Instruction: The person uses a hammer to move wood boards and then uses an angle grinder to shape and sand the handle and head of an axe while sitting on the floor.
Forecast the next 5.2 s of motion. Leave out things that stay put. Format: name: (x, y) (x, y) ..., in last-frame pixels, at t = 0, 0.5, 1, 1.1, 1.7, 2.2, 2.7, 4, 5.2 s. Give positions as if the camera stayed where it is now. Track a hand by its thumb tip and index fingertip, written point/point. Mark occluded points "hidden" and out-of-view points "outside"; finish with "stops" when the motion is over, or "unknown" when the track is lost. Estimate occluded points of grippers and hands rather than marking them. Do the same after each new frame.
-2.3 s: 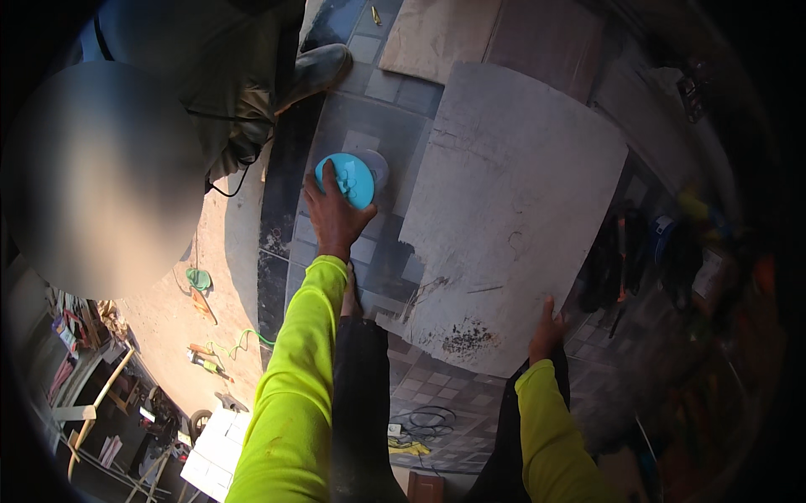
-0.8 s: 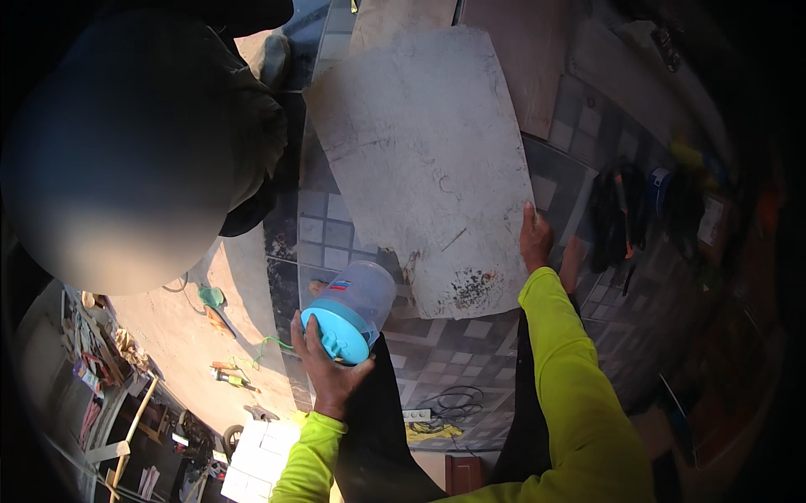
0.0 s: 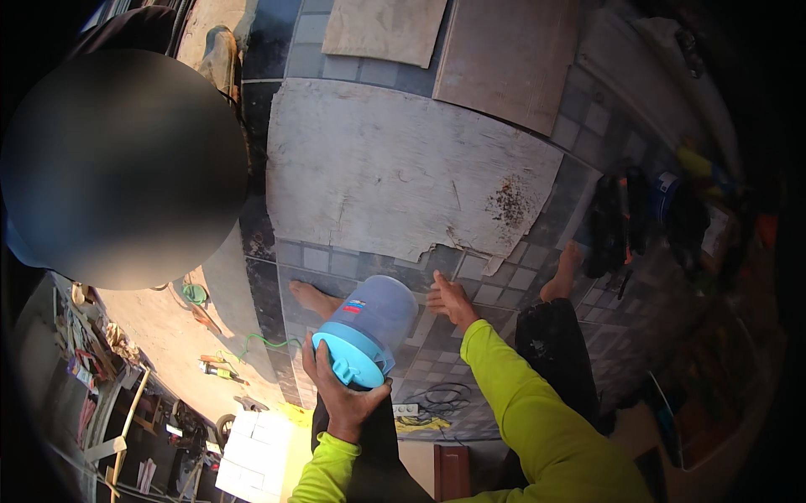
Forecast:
clear plastic jug with turquoise lid: (365, 332) (378, 337) (610, 271) (634, 259) (693, 191) (696, 186) (714, 214) hidden hidden
black bag with orange-handled saw: (617, 221) (617, 221) (604, 221) (610, 230) (655, 285) (655, 285) (655, 285) hidden hidden
left hand: (383, 378)/(321, 339) (377, 379)/(318, 338) (563, 314)/(570, 252) (587, 295)/(605, 235) (661, 195)/(690, 169) (668, 196)/(691, 157) (584, 329)/(588, 285) (410, 490)/(412, 482) outside/(274, 501)
right hand: (435, 265)/(433, 279) (509, 216)/(513, 213) (611, 230)/(620, 213) (616, 241)/(624, 224) (627, 321)/(637, 314) (569, 369)/(574, 357) (579, 408)/(580, 399) (336, 468)/(329, 451) (244, 491)/(240, 489)

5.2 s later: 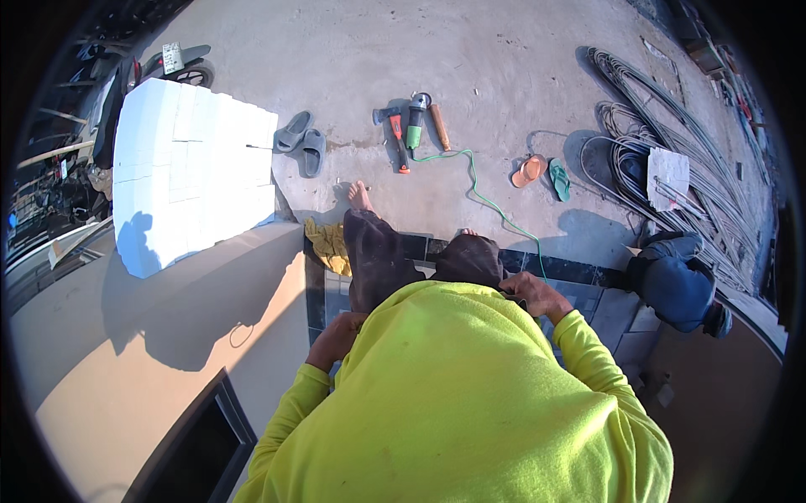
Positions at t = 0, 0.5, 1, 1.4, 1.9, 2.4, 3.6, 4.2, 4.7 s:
green angle grinder: (416, 122) (416, 122) (415, 120) (428, 112) (461, 131) (469, 135) (481, 160) (460, 149) (437, 146)
axe with orange and black handle: (395, 131) (395, 131) (395, 131) (395, 131) (395, 131) (395, 131) (421, 124) (417, 111) (416, 110)
left hand: (373, 336)/(376, 330) (312, 212)/(309, 217) (394, 141)/(392, 141) (414, 121)/(425, 130) (446, 144)/(451, 148) (430, 145)/(426, 141) (407, 108)/(396, 103) (422, 95)/(414, 89) (421, 110)/(413, 102)
right hand: (504, 306)/(513, 301) (456, 227)/(459, 239) (407, 125)/(427, 121) (424, 113)/(432, 110) (485, 132)/(481, 127) (480, 135)/(481, 134) (478, 173)/(489, 174) (457, 171)/(469, 160) (448, 168)/(450, 150)

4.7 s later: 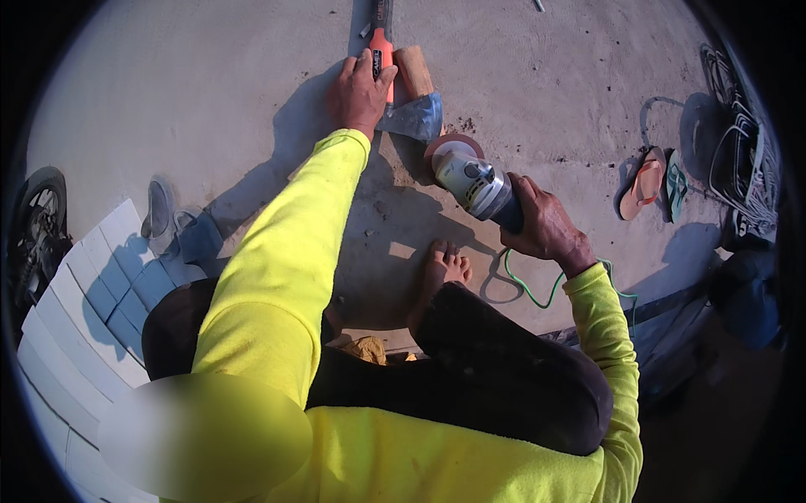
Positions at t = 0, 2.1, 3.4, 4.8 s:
green angle grinder: (489, 196) (494, 110) (493, 119) (483, 165)
right hand: (511, 228)/(508, 175) (525, 154)/(508, 110) (527, 154)/(507, 111) (520, 183)/(504, 141)

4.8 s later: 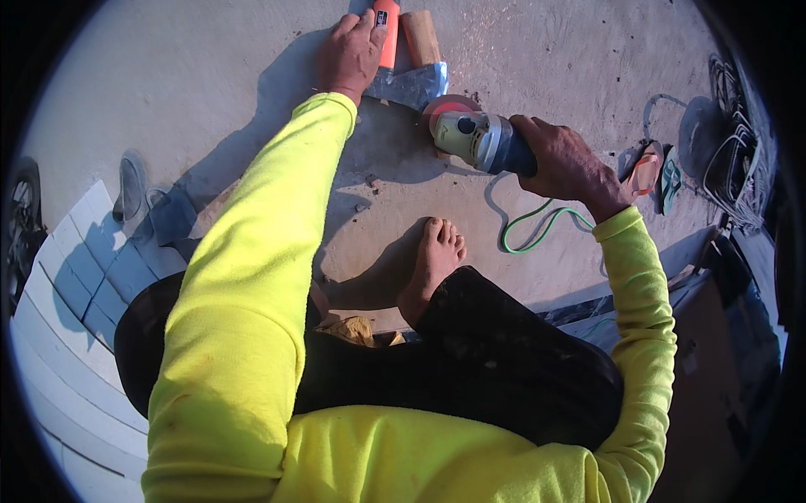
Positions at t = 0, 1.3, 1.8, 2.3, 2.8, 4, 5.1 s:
green angle grinder: (489, 142) (489, 127) (501, 91) (504, 95) (494, 122) (494, 104) (498, 108)
right hand: (526, 164)/(513, 119) (534, 149)/(514, 108) (541, 131)/(524, 93) (541, 130)/(526, 86) (539, 148)/(517, 108) (539, 136)/(523, 95) (532, 150)/(521, 109)

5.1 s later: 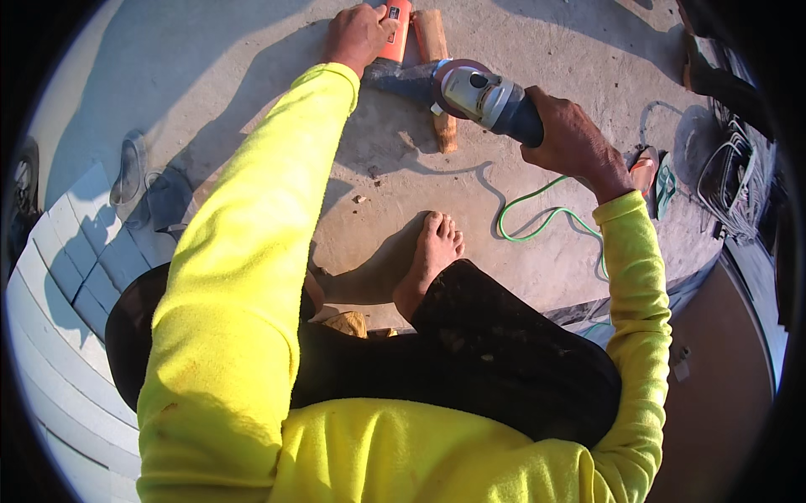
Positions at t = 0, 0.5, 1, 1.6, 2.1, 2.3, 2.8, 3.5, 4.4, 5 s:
green angle grinder: (497, 104) (487, 114) (488, 124) (483, 125) (493, 116) (499, 113) (490, 127) (497, 115) (503, 106) (508, 78)
right hand: (530, 146)/(520, 106) (527, 149)/(518, 107) (530, 153)/(519, 112) (525, 152)/(515, 110) (531, 154)/(519, 112) (533, 150)/(522, 110) (534, 153)/(522, 110) (540, 141)/(522, 99) (540, 138)/(525, 96) (541, 125)/(531, 83)

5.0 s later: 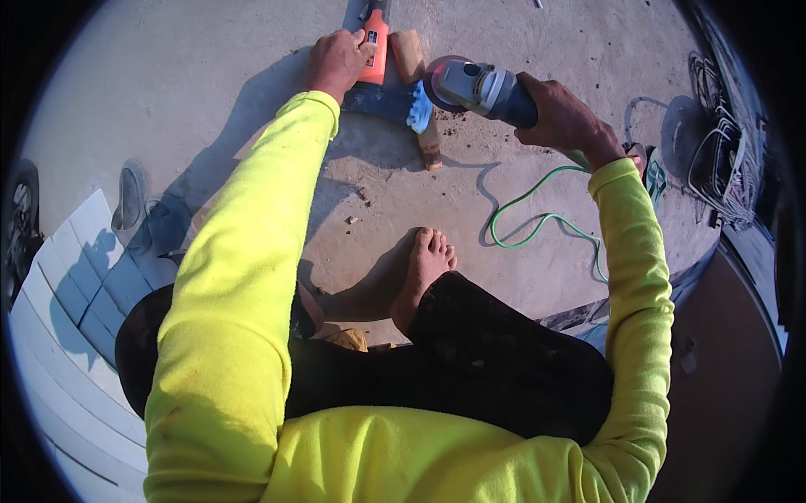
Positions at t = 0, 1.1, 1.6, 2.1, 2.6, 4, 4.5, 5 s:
green angle grinder: (491, 92) (467, 144) (474, 126) (465, 155) (465, 156) (480, 116) (490, 86) (487, 121)
right hand: (526, 136)/(513, 95) (512, 169)/(494, 131) (515, 164)/(502, 124) (509, 176)/(495, 136) (502, 184)/(492, 146) (519, 145)/(506, 102) (524, 130)/(514, 88) (524, 150)/(511, 107)

